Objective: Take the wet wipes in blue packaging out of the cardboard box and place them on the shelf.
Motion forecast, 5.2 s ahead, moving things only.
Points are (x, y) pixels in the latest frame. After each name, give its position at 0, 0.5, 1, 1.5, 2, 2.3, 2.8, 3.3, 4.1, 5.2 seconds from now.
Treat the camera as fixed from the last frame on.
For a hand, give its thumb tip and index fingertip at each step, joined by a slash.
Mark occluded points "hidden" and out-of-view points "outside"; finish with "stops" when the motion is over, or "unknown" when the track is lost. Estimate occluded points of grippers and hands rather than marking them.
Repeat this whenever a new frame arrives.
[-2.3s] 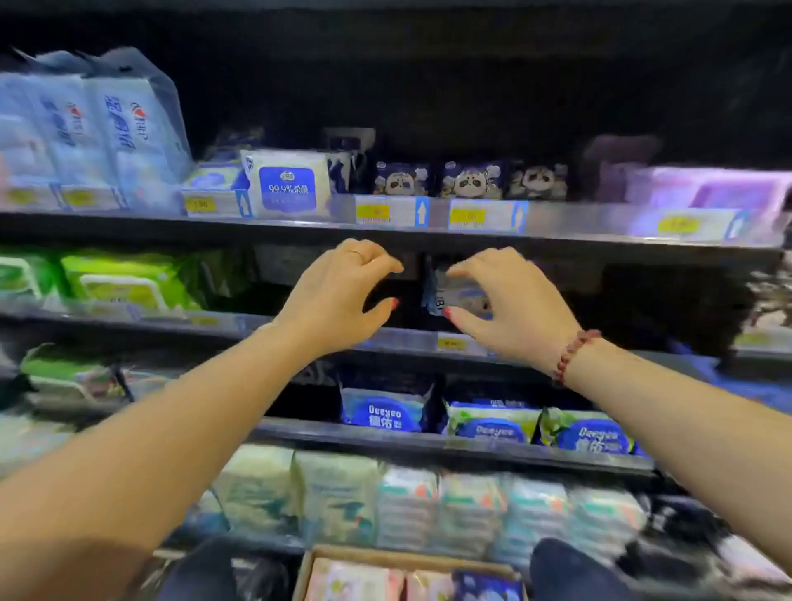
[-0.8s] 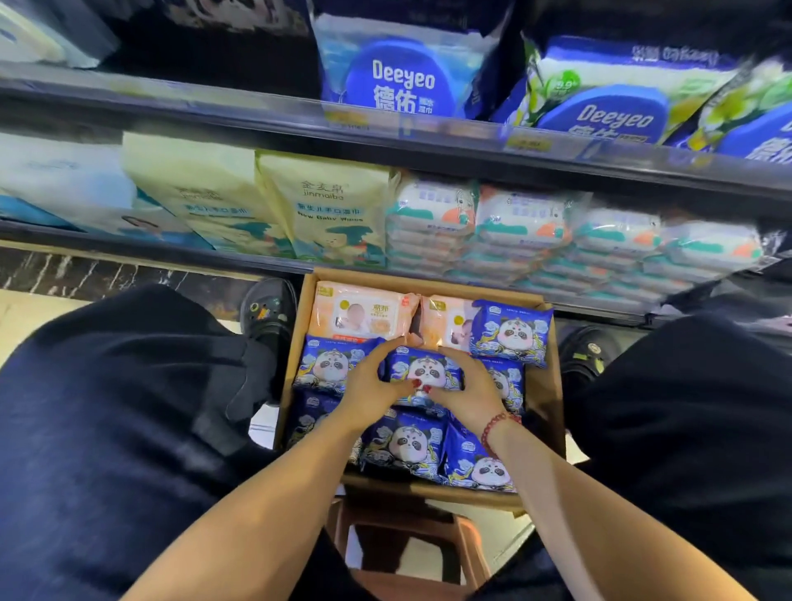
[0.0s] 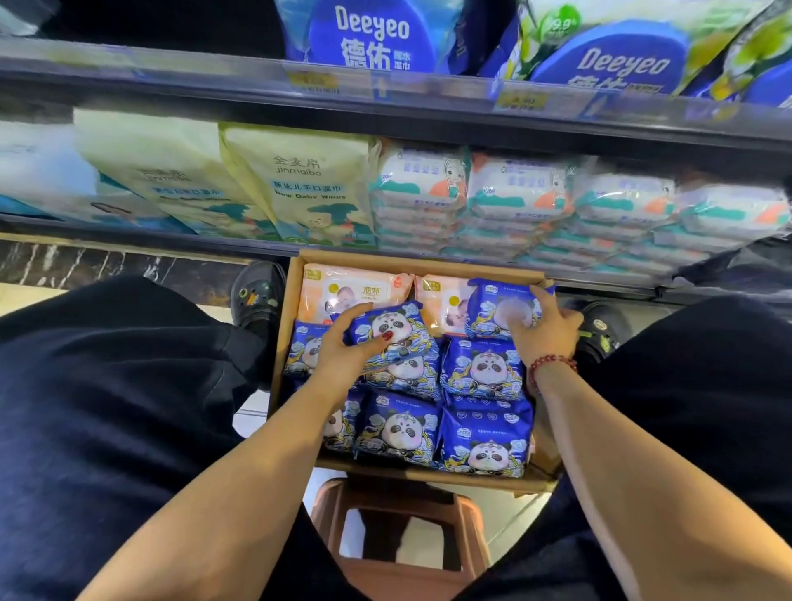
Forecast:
blue panda wet wipes pack: (392, 333) (389, 329) (383, 307) outside hidden hidden hidden hidden hidden hidden
left hand: (386, 339)/(376, 307) (386, 335)/(373, 304) (379, 313)/(364, 273) unknown
right hand: (512, 313)/(534, 288) (493, 316)/(513, 285) (486, 321)/(497, 280) unknown

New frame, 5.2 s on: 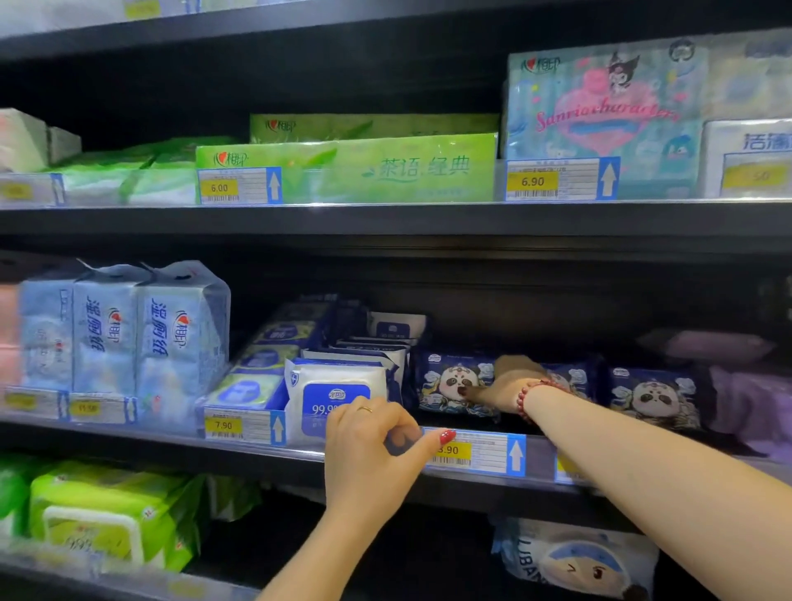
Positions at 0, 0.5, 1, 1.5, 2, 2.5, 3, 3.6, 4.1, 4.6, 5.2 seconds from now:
left hand: (450, 433)/(414, 443) (451, 432)/(415, 441) (448, 432)/(415, 442) (422, 454)/(414, 417) outside outside outside outside outside outside outside
right hand: (459, 386)/(496, 387) (470, 392)/(426, 359) (460, 392)/(425, 357) (507, 440)/(496, 389) outside outside unknown

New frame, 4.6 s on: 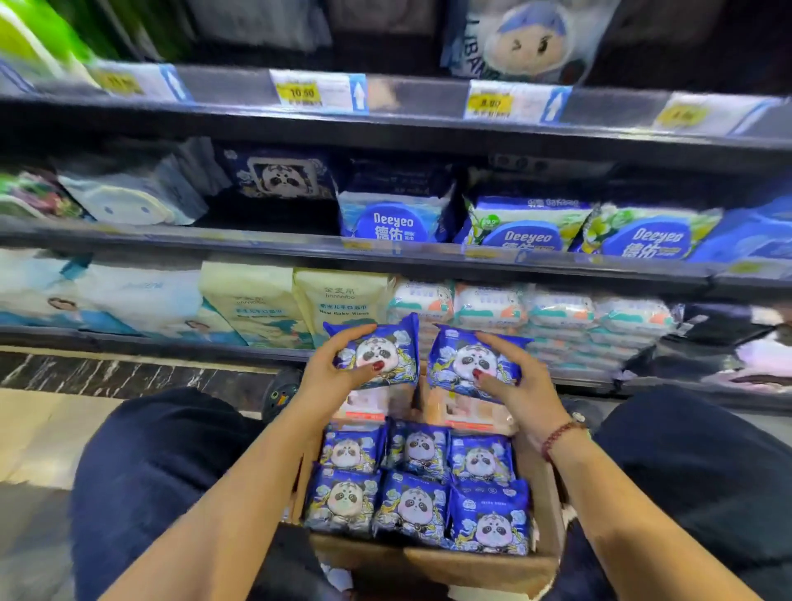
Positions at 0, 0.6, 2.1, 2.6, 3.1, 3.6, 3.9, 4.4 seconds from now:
blue panda wet wipes pack: (375, 354) hidden outside outside outside outside outside outside
blue panda wet wipes pack: (476, 363) hidden outside outside outside outside outside outside
left hand: (377, 367)/(377, 329) outside outside outside outside outside outside outside
right hand: (474, 380)/(474, 338) outside outside outside outside outside outside outside

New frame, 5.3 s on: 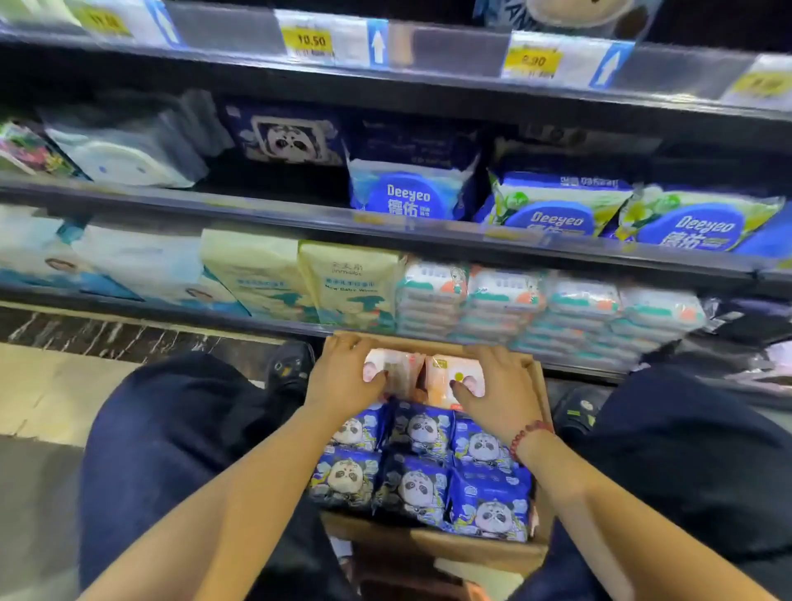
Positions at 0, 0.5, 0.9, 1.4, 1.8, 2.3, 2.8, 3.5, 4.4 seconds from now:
blue panda wet wipes pack: (422, 430) (421, 425) (412, 418) (421, 413) (424, 434) (421, 428) (427, 380) hidden hidden
blue panda wet wipes pack: (490, 508) (490, 508) (490, 508) (490, 508) (490, 506) (491, 496) (504, 413) (719, 4) outside
left hand: (386, 370)/(374, 343) (414, 431)/(399, 394) (412, 425)/(403, 395) (417, 407)/(415, 387) (422, 431)/(418, 408) (418, 424)/(411, 403) (422, 377)/(414, 352) outside unknown
right hand: (455, 382)/(464, 348) (432, 442)/(443, 414) (415, 437)/(422, 402) (436, 433)/(437, 395) (493, 506)/(506, 466) (496, 494)/(503, 468) (523, 411)/(522, 393) outside unknown

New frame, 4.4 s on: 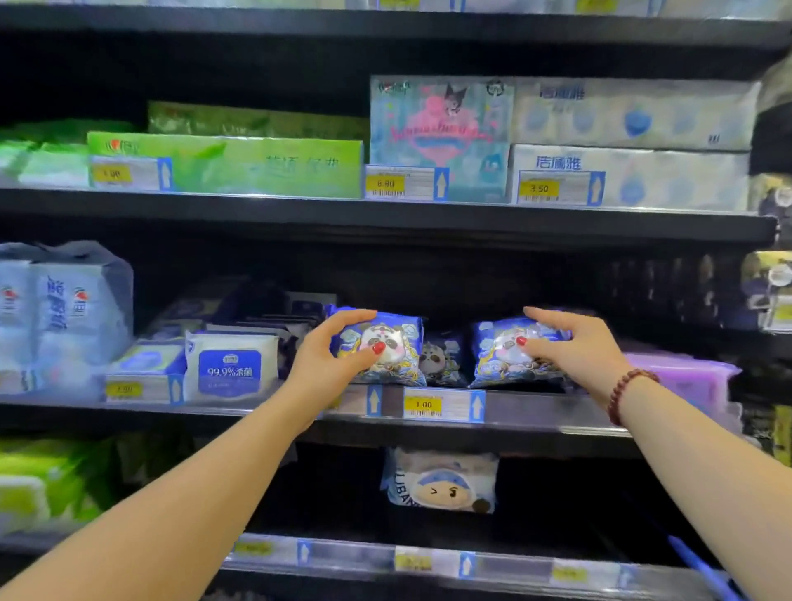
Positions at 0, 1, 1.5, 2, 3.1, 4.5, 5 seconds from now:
blue panda wet wipes pack: (379, 347) (392, 348) (378, 338) (356, 341) (319, 359) hidden hidden
blue panda wet wipes pack: (520, 351) (504, 363) (513, 358) stops
left hand: (380, 343)/(378, 312) (388, 362)/(390, 326) (379, 341)/(375, 305) (290, 392)/(286, 387) (292, 390)/(281, 386) outside outside
right hand: (519, 344)/(522, 309) (506, 364)/(511, 325) (381, 349)/(387, 349) (357, 345)/(384, 338) (340, 371)/(317, 333) outside outside

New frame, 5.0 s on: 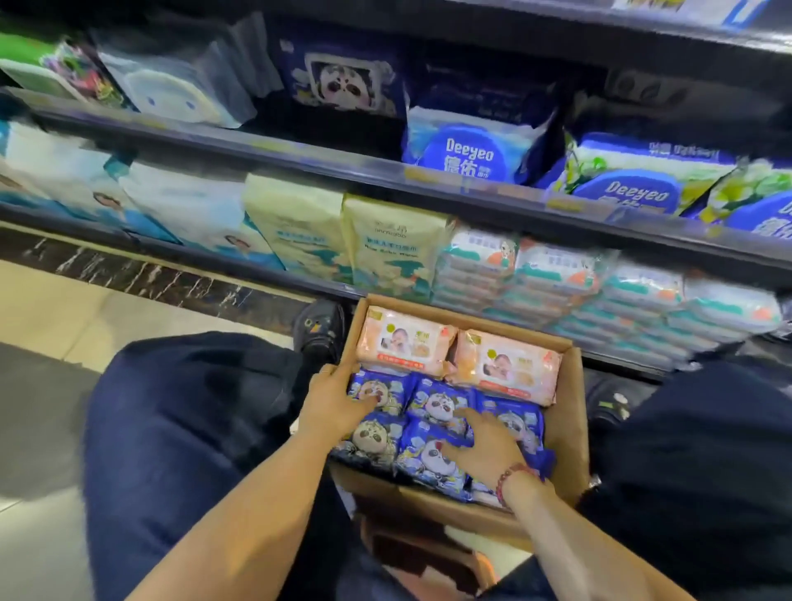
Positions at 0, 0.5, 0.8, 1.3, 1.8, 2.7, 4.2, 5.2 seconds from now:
blue panda wet wipes pack: (370, 440) (372, 435) (376, 438) (382, 430) (400, 363) hidden hidden hidden
blue panda wet wipes pack: (434, 456) (434, 458) (435, 456) (439, 444) (480, 367) hidden outside hidden
left hand: (377, 399)/(359, 359) (371, 444)/(360, 402) (375, 452)/(368, 407) (376, 428)/(387, 402) (391, 362)/(405, 343) unknown
right hand: (440, 441)/(451, 409) (434, 469)/(454, 432) (433, 468)/(448, 431) (442, 447)/(447, 415) (485, 375)/(486, 338) unknown

